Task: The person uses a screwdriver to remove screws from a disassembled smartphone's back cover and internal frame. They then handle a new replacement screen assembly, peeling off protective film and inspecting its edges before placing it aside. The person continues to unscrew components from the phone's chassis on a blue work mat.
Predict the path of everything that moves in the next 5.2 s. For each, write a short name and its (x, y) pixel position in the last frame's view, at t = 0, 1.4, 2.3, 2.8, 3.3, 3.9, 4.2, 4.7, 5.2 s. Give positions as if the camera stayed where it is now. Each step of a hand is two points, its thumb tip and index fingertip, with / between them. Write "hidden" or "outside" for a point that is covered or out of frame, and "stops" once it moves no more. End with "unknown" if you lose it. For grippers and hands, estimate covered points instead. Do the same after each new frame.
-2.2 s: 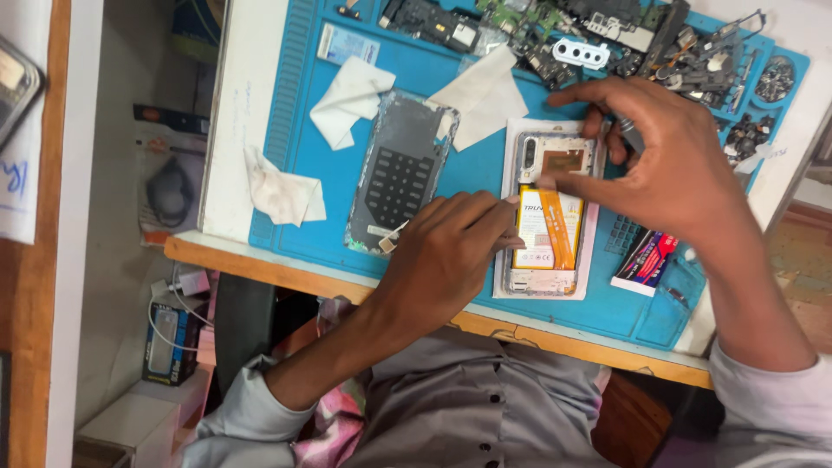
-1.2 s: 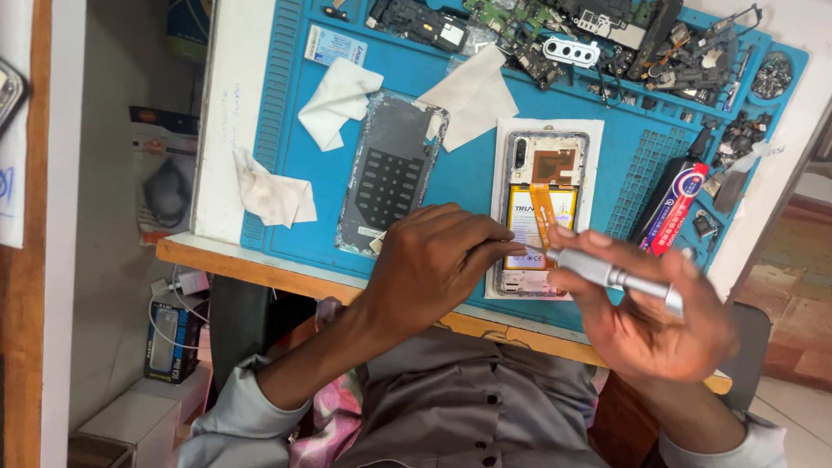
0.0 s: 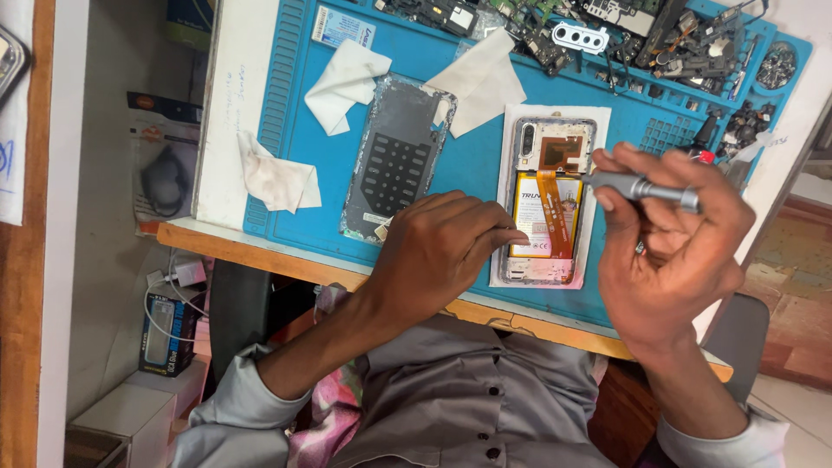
silver precision screwdriver: (637, 189) (628, 173) (601, 170) (614, 168) (637, 177) (646, 155) (658, 150) (652, 155) (645, 156)
left hand: (518, 240)/(503, 236) (519, 243)/(499, 237) (514, 241)/(498, 233) (510, 231)/(504, 221) (500, 223)/(503, 213) stops
right hand: (609, 182)/(677, 160) (599, 170)/(661, 126) (654, 179)/(625, 114) (638, 172)/(654, 112) (621, 176)/(710, 111) (644, 151)/(720, 94) (656, 163)/(758, 80) (647, 150)/(726, 95) (638, 151)/(711, 91)

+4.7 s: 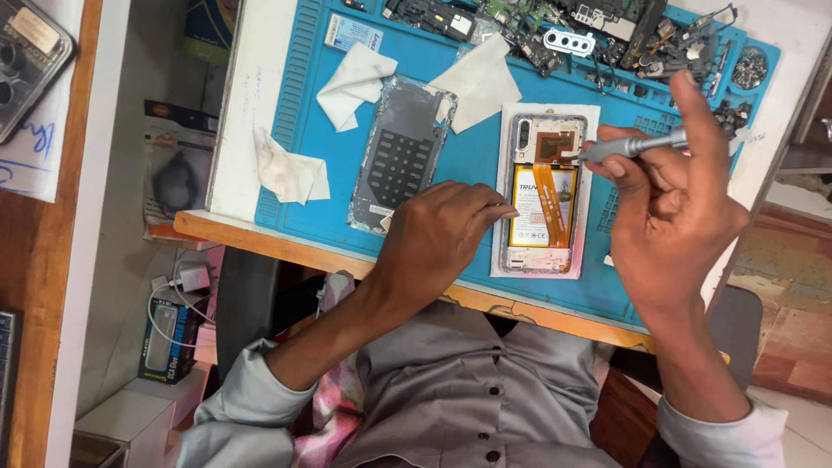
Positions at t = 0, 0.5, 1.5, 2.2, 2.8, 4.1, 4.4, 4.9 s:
silver precision screwdriver: (629, 147) (623, 148) (623, 150) (587, 174) (653, 144) (631, 159) (637, 151) (602, 147)
left hand: (501, 214)/(499, 206) (499, 213)/(500, 206) (499, 213)/(499, 206) (502, 209)/(498, 199) (403, 156)/(388, 162) (513, 203)/(524, 170) (556, 187)/(555, 150) (454, 178)/(434, 172)
right hand: (625, 145)/(686, 90) (617, 146)/(674, 87) (627, 151)/(675, 89) (583, 181)/(641, 99) (650, 143)/(712, 82) (664, 166)/(667, 92) (631, 154)/(689, 80) (594, 152)/(658, 71)

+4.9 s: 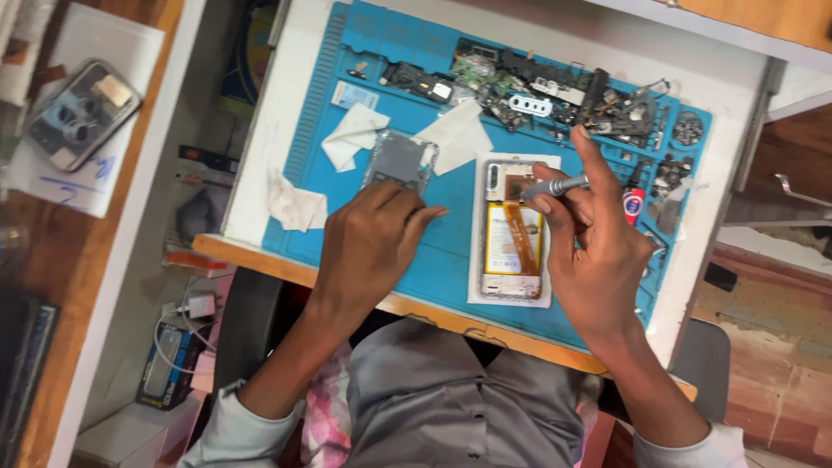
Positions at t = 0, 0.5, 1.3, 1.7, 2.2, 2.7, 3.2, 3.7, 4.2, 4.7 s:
silver precision screwdriver: (554, 189) (522, 183) (512, 184) (517, 177) (588, 147) (599, 161) hidden hidden hidden (601, 195)
left hand: (437, 214)/(421, 209) (398, 219)/(387, 214) (493, 227)/(485, 184) (493, 221)/(487, 191) (460, 206)/(454, 199) (478, 203)/(468, 194) (466, 193)/(451, 185) (382, 205)/(378, 202) (539, 272)/(485, 189) (473, 237)/(469, 222)
right hand: (550, 193)/(587, 131) (525, 186)/(548, 126) (562, 165)/(514, 131) (537, 183)/(522, 128) (582, 147)/(609, 82) (587, 164)/(613, 103) (506, 223)/(521, 145) (507, 237)/(540, 158) (521, 229)/(534, 155) (601, 168)/(589, 144)

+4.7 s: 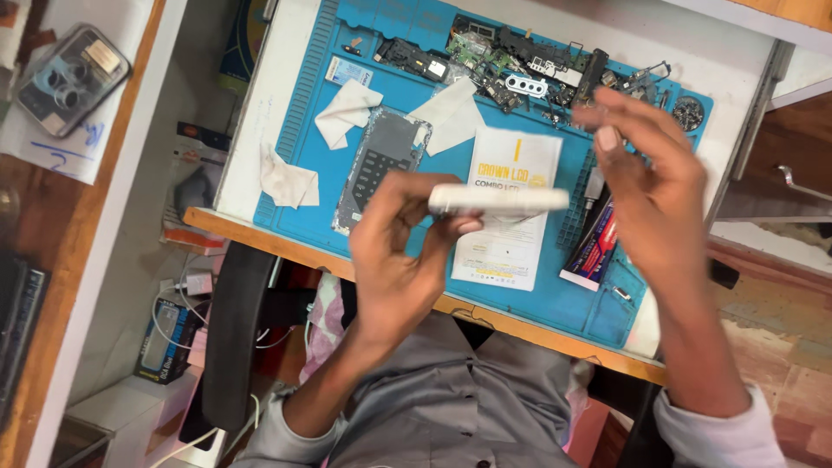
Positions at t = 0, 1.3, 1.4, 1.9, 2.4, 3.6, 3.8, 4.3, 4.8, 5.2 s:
opened smartphone with white frame: (497, 208) (478, 174) (477, 175) (472, 173) (469, 170) (482, 175) (475, 187) (467, 183) (475, 189) (480, 198)
left hand: (464, 214)/(459, 198) (515, 164)/(457, 97) (515, 164)/(455, 96) (513, 165)/(445, 97) (506, 162)/(430, 71) (473, 124)/(414, 94) (482, 133)/(409, 103) (455, 134)/(415, 103) (456, 119)/(436, 104) (457, 119)/(466, 144)
right hand: (600, 150)/(590, 125) (540, 252)/(497, 238) (538, 253)/(495, 239) (519, 264)/(490, 234) (520, 280)/(482, 222) (541, 234)/(536, 181) (530, 248)/(525, 201) (524, 260)/(517, 205) (518, 268)/(522, 211) (520, 268)/(522, 224)

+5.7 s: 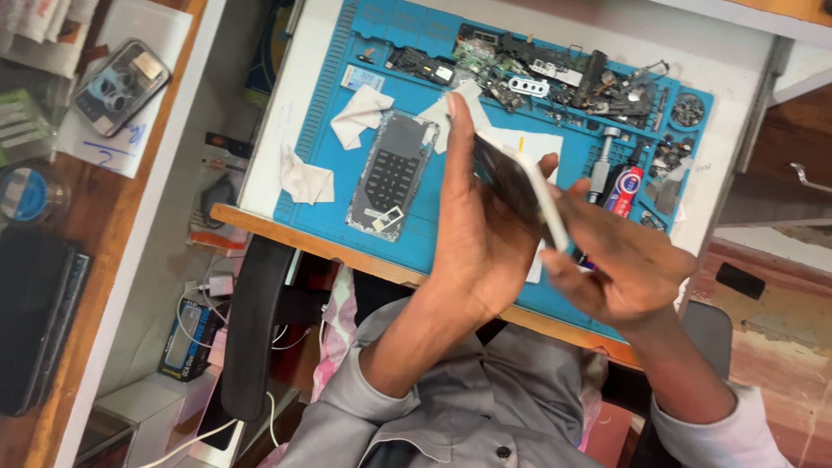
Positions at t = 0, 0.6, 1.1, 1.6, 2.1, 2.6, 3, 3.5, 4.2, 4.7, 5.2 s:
opened smartphone with white frame: (515, 182) (528, 223) (536, 222) (543, 230) (541, 223) (531, 224) (544, 227) (551, 233) (544, 246) (547, 265) (566, 263)
left hand: (445, 114)/(517, 159) (564, 254)/(552, 112) (567, 251)/(550, 118) (556, 261)/(555, 155) (573, 252)/(549, 147) (563, 265)/(552, 171) (572, 278)/(541, 171) (580, 308)/(543, 212) (593, 286)/(560, 257) (557, 291)/(550, 207) (577, 293)/(551, 288)
right hand: (547, 242)/(559, 190) (628, 194)/(590, 177) (630, 209)/(594, 205) (623, 239)/(598, 208) (580, 225)/(586, 176) (555, 255)/(562, 169) (567, 255)/(603, 151) (580, 282)/(600, 218) (590, 298)/(600, 240) (586, 327)/(591, 243) (604, 287)/(621, 236)

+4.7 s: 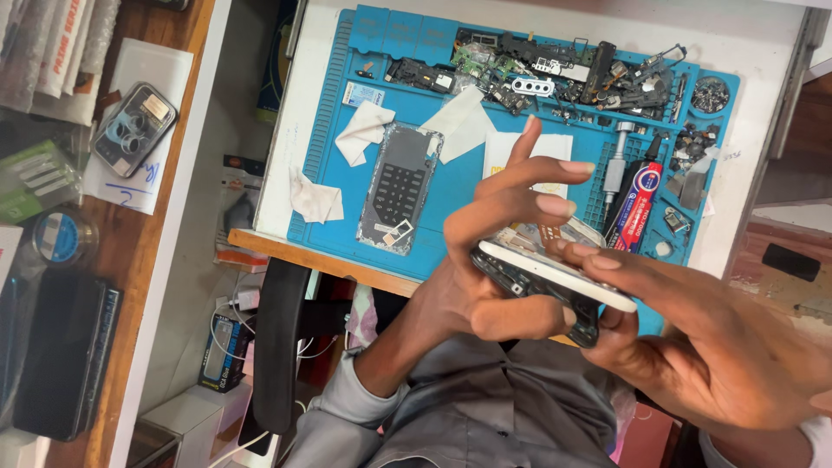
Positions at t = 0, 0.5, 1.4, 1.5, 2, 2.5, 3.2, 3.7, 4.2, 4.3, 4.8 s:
opened smartphone with white frame: (550, 273) (566, 273) (561, 274) (561, 273) (567, 282) (564, 300) (559, 302) (555, 296) (563, 236) (567, 236) (569, 248)
left hand: (560, 302)/(544, 218) (580, 304)/(552, 301) (582, 341)/(532, 303) (585, 342)/(536, 318) (569, 352)/(515, 324) (500, 317)/(504, 279) (649, 359)/(530, 281) (631, 363)/(511, 270) (625, 295)/(549, 218) (630, 293)/(556, 219) (629, 286)/(551, 206)
right hand: (599, 334)/(598, 248) (608, 299)/(623, 244) (621, 334)/(606, 289) (627, 325)/(615, 283) (633, 362)/(628, 297) (631, 362)/(641, 280) (641, 319)/(616, 286) (638, 372)/(573, 315) (629, 298)/(594, 247) (643, 294)/(602, 240) (708, 269)/(609, 238)

